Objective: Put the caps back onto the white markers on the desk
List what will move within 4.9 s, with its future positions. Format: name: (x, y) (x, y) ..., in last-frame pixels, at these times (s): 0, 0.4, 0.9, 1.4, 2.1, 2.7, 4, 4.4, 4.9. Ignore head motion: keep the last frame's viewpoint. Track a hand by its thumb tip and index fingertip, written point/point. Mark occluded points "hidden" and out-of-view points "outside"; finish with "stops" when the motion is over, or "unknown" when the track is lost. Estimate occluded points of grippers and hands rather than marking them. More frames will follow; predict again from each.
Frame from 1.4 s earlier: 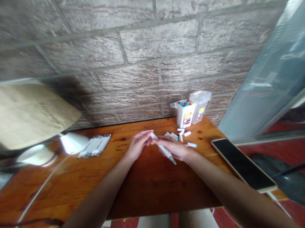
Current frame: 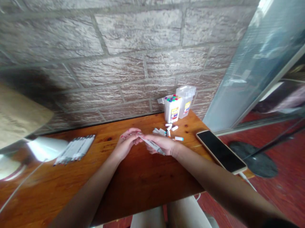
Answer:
white marker: (153, 145) (150, 146) (148, 130) (144, 125) (144, 121) (148, 126) (169, 107) (165, 112) (163, 114)
left hand: (140, 135)/(140, 131) (143, 140)/(146, 132) (143, 141)/(146, 135) (146, 140)/(148, 137) (146, 140)/(146, 139) (149, 143)/(148, 144) (149, 143)/(145, 152) stops
right hand: (139, 136)/(141, 143) (140, 136)/(146, 142) (144, 129)/(142, 141) (146, 132)/(147, 138) (140, 134)/(144, 135) (144, 127)/(146, 133) (168, 106)/(165, 107) (165, 108)/(160, 108) (163, 110)/(157, 113)

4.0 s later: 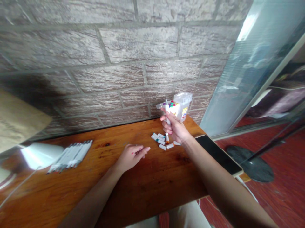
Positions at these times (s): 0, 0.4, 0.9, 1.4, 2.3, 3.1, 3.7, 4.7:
white marker: (168, 113) (164, 117) (162, 119) (163, 119) (139, 136) (141, 137) (141, 137) (192, 103)
left hand: (148, 149)/(144, 157) (148, 149)/(145, 157) (149, 148)/(145, 157) (148, 148)/(145, 157) (145, 144)/(146, 147) (146, 145)/(145, 148) (146, 145)/(145, 148) (147, 146)/(148, 146)
right hand: (167, 112)/(164, 113) (164, 114)/(159, 114) (162, 115)/(156, 118) (162, 114)/(161, 124) (161, 137)/(160, 139) (158, 137)/(156, 135) (154, 133)/(154, 130) (185, 103)/(185, 104)

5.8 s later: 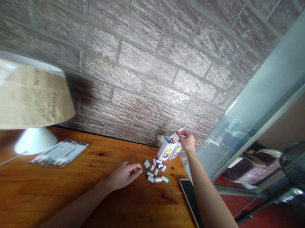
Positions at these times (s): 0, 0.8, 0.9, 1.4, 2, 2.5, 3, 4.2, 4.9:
white marker: (177, 132) (171, 136) (171, 136) (173, 135) (173, 135) (200, 129) (192, 129) (150, 137) hidden
clear plastic box full of markers: (166, 148) (166, 148) (166, 148) (166, 148) (166, 148) (167, 147) (164, 145) (135, 161) (135, 155)
left hand: (141, 170)/(141, 173) (141, 170)/(141, 173) (141, 170)/(141, 173) (141, 169)/(140, 173) (141, 169)/(140, 172) (167, 153)/(162, 144) (169, 149)/(165, 142) (132, 162)/(129, 152) (134, 165)/(129, 151)
right hand: (176, 130)/(178, 132) (174, 136)/(174, 136) (174, 135)/(175, 134) (171, 135)/(172, 137) (176, 129)/(177, 131) (209, 124)/(207, 128) (201, 124)/(199, 128) (154, 139)/(152, 134) (148, 134)/(145, 135)

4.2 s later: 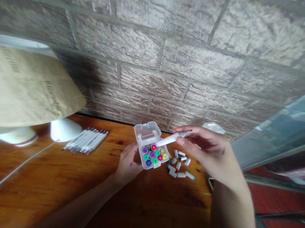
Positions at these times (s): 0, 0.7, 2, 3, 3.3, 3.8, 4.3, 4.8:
clear plastic box full of markers: (153, 154) (153, 148) (148, 154) (145, 161) (144, 160) (146, 159) (147, 158) (156, 136)
left hand: (149, 157)/(146, 146) (152, 161)/(146, 145) (151, 157)/(148, 146) (151, 155)/(150, 151) (150, 152)/(149, 151) (152, 155)/(151, 149) (151, 158)/(149, 148) (147, 149)/(145, 136)
right hand: (179, 142)/(175, 133) (168, 127)/(164, 126) (151, 155)/(149, 137) (151, 148)/(146, 135) (150, 146)/(145, 141) (154, 137)/(152, 133) (154, 141)/(154, 127) (158, 136)/(162, 126)

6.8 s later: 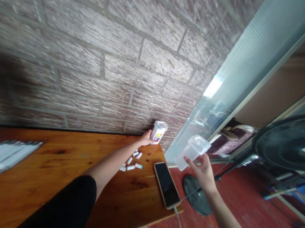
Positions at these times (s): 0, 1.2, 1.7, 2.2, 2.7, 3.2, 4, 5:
empty clear plastic marker box: (193, 153) (136, 132) (133, 132) (136, 131) (136, 133) (137, 137) stops
left hand: (157, 142)/(154, 133) (96, 142)/(98, 142) (127, 145)/(122, 130) (139, 139)/(138, 126) (140, 140)/(139, 128) (141, 141)/(138, 133) (106, 149)/(107, 145) (104, 152)/(104, 151)
right hand: (187, 157)/(195, 152) (134, 131)/(151, 124) (135, 126)/(144, 121) (135, 112)/(148, 112) (145, 117)/(150, 114) (184, 218)/(177, 214) (151, 202)/(151, 204) (165, 198)/(174, 183)

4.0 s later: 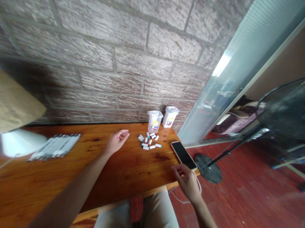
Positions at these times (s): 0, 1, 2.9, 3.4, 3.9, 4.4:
right hand: (175, 167)/(174, 169) (184, 166)/(190, 155) (129, 132)/(135, 139) (145, 142)/(145, 143) (138, 140)/(140, 139) (138, 140)/(140, 141)

